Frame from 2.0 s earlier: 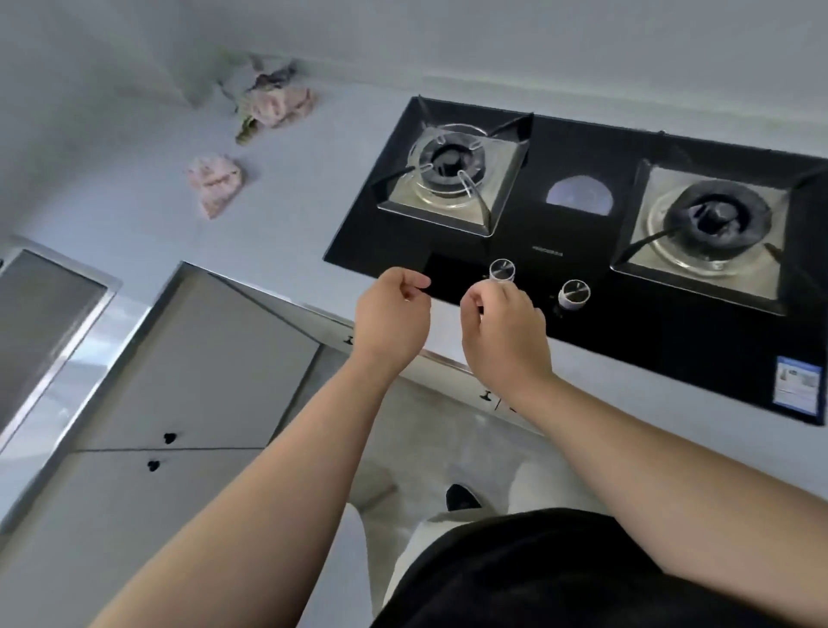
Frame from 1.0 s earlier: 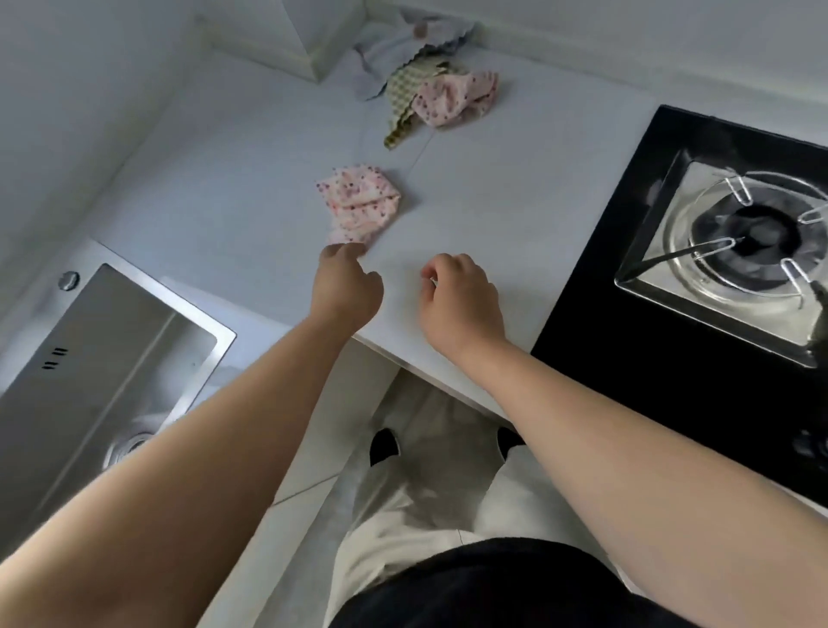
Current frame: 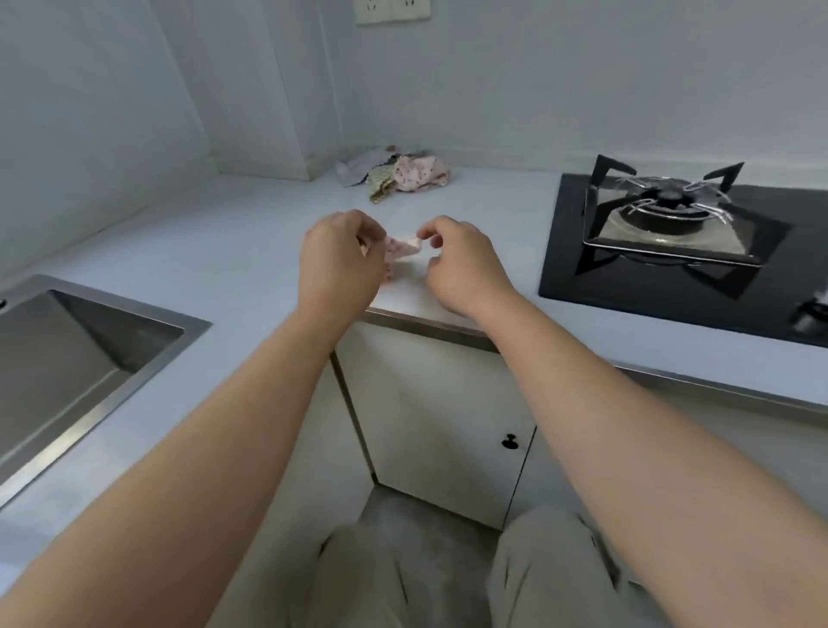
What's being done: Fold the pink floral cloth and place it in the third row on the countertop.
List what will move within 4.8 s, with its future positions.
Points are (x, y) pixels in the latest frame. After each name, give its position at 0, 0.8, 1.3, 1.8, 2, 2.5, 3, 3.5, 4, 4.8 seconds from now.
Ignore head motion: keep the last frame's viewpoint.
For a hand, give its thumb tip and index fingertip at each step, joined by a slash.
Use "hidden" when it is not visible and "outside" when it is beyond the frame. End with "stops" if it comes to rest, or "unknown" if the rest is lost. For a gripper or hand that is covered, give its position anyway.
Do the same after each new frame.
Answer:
pink floral cloth: (393, 250) (433, 313) (414, 266) (415, 205) (419, 162) (432, 261) (437, 262) (439, 267) (445, 251) (445, 241)
left hand: (374, 242)/(384, 239) (374, 166)/(436, 140) (385, 145)/(371, 155) (343, 96)/(349, 106) (338, 104)/(341, 105) (369, 285)/(372, 283) (379, 234)/(378, 236) (385, 241)/(390, 224) (381, 234)/(372, 214) (378, 210)/(373, 218)
right hand: (440, 263)/(420, 234) (437, 235)/(412, 201) (437, 195)/(452, 167) (482, 102)/(477, 112) (506, 121)/(490, 108) (494, 281)/(474, 281) (498, 222)/(479, 204) (485, 238)/(486, 228) (485, 227)/(488, 193) (493, 210)/(497, 195)

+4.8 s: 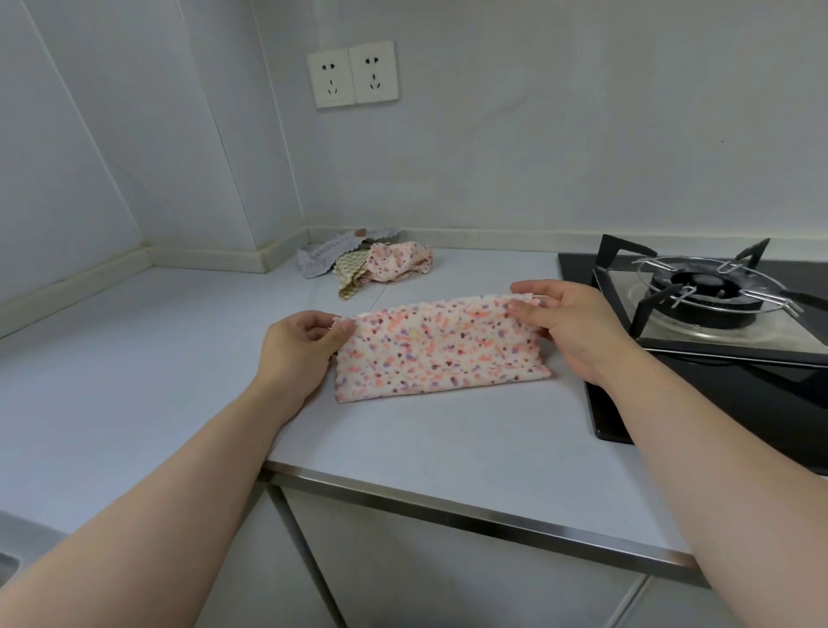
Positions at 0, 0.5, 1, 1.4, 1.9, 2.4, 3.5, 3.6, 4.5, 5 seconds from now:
pink floral cloth: (440, 346) (443, 341) (444, 325) (450, 337) (434, 344) (434, 354) (421, 358) (421, 359) (413, 359) (420, 360)
left hand: (353, 317)/(346, 327) (349, 309)/(350, 321) (330, 309)/(339, 294) (372, 324)/(360, 328) (372, 354)/(364, 346) (359, 383)/(356, 375) (370, 345)/(326, 320) (395, 343)/(372, 308) (393, 358)/(374, 328) (346, 337)/(341, 344)
right hand: (507, 312)/(509, 292) (512, 300)/(520, 294) (514, 286)/(525, 286) (529, 291)/(532, 288) (493, 348)/(501, 339) (503, 369)/(513, 361) (440, 362)/(445, 327) (439, 363)/(444, 327) (428, 351)/(433, 324) (487, 323)/(498, 322)

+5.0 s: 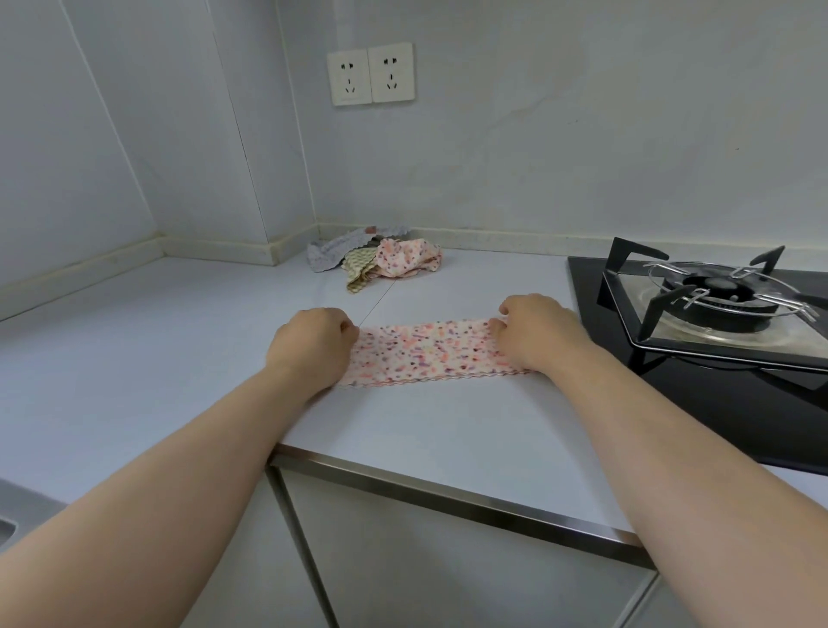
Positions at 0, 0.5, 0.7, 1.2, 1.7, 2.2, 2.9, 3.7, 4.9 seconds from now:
pink floral cloth: (426, 352) (433, 367) (433, 365) (435, 354) (436, 350) (421, 333) (406, 318) (411, 323) (395, 314)
left hand: (352, 326)/(347, 334) (350, 339)/(356, 335) (375, 332)/(367, 334) (354, 313)/(333, 308) (332, 305)/(362, 304) (407, 263)/(412, 269) (395, 253)/(399, 250) (377, 266)/(387, 249) (357, 236)/(362, 239)
right hand: (495, 317)/(506, 318) (488, 337)/(490, 322) (483, 320)/(500, 333) (508, 321)/(501, 308) (514, 306)/(489, 323) (449, 306)/(453, 308) (428, 305)/(458, 319) (425, 295)/(436, 270) (430, 265)/(446, 242)

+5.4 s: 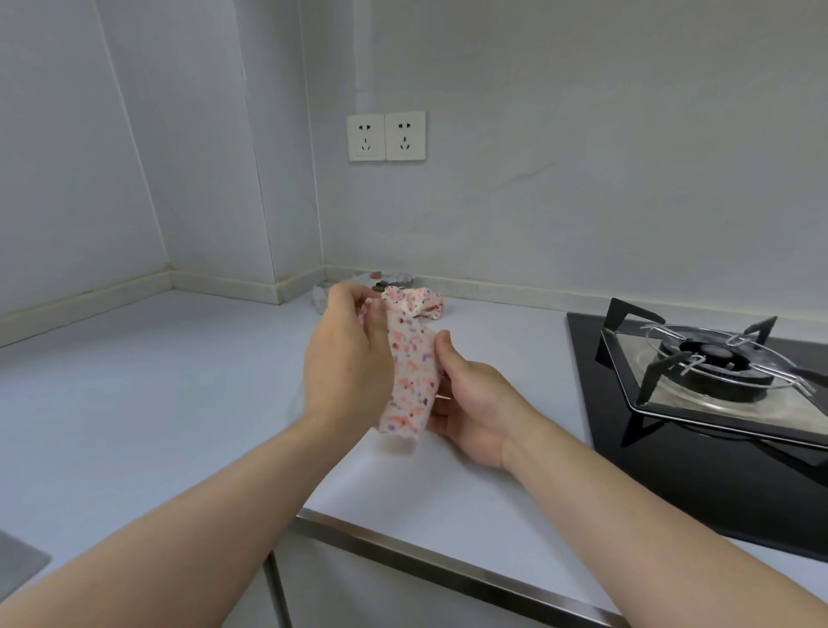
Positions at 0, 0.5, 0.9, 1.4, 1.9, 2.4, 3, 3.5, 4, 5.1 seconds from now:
pink floral cloth: (405, 372) (417, 381) (413, 387) (547, 364) outside hidden hidden hidden outside hidden
left hand: (373, 297)/(375, 301) (367, 320)/(369, 326) (362, 328)/(362, 335) (524, 272)/(506, 286) outside outside unknown
right hand: (437, 329)/(401, 362) (464, 319)/(456, 362) (457, 325)/(456, 367) (646, 418)/(597, 432) outside unknown

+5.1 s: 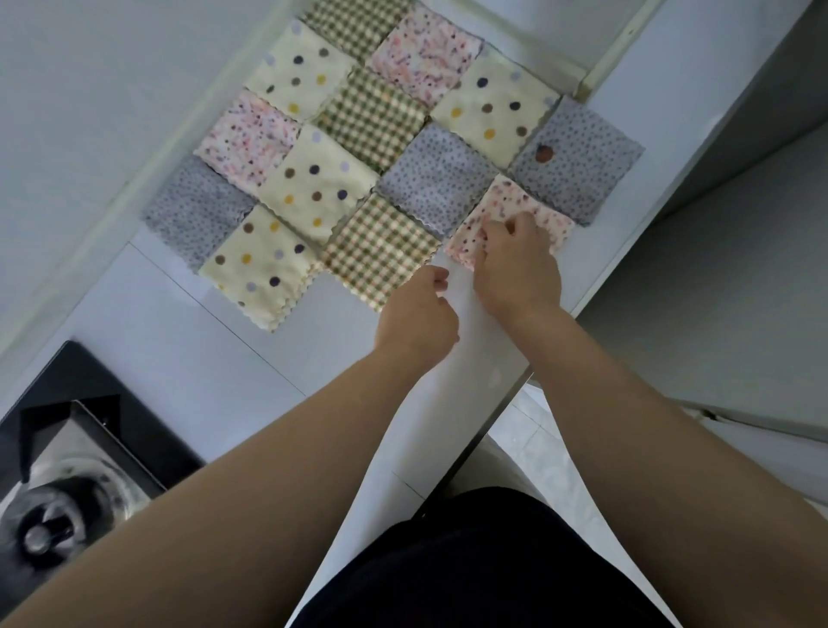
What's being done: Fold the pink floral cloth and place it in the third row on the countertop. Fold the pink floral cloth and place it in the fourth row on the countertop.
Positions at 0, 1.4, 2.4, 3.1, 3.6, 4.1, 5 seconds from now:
left hand: (435, 301)/(445, 273) outside outside outside outside outside outside
right hand: (495, 252)/(493, 233) outside outside outside outside outside outside

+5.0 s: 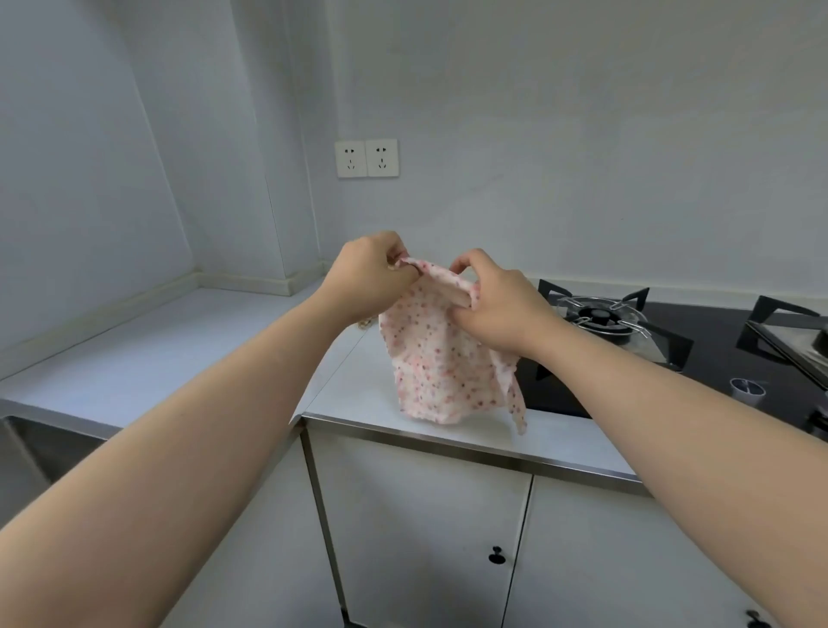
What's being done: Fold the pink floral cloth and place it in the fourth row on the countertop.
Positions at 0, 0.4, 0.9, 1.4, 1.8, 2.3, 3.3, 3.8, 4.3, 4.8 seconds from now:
pink floral cloth: (442, 347) (422, 330) (403, 348) (427, 323) (417, 361) (408, 342) (419, 386) (424, 392) stops
left hand: (411, 265)/(402, 265) (409, 258)/(385, 278) (419, 261)/(396, 272) (398, 258)/(392, 262) (387, 263)/(397, 258) (350, 267)/(346, 287) (346, 386)/(355, 379) (347, 406)/(353, 406) (377, 373)/(378, 369) (390, 380)/(375, 357)
right hand: (451, 306)/(453, 272) (456, 282)/(457, 252) (400, 288)/(415, 262) (411, 260)/(435, 263) (473, 272)/(460, 275) (497, 295)/(481, 291) (491, 390)/(481, 387) (490, 404)/(486, 404) (459, 378)/(456, 375) (444, 379)/(470, 360)

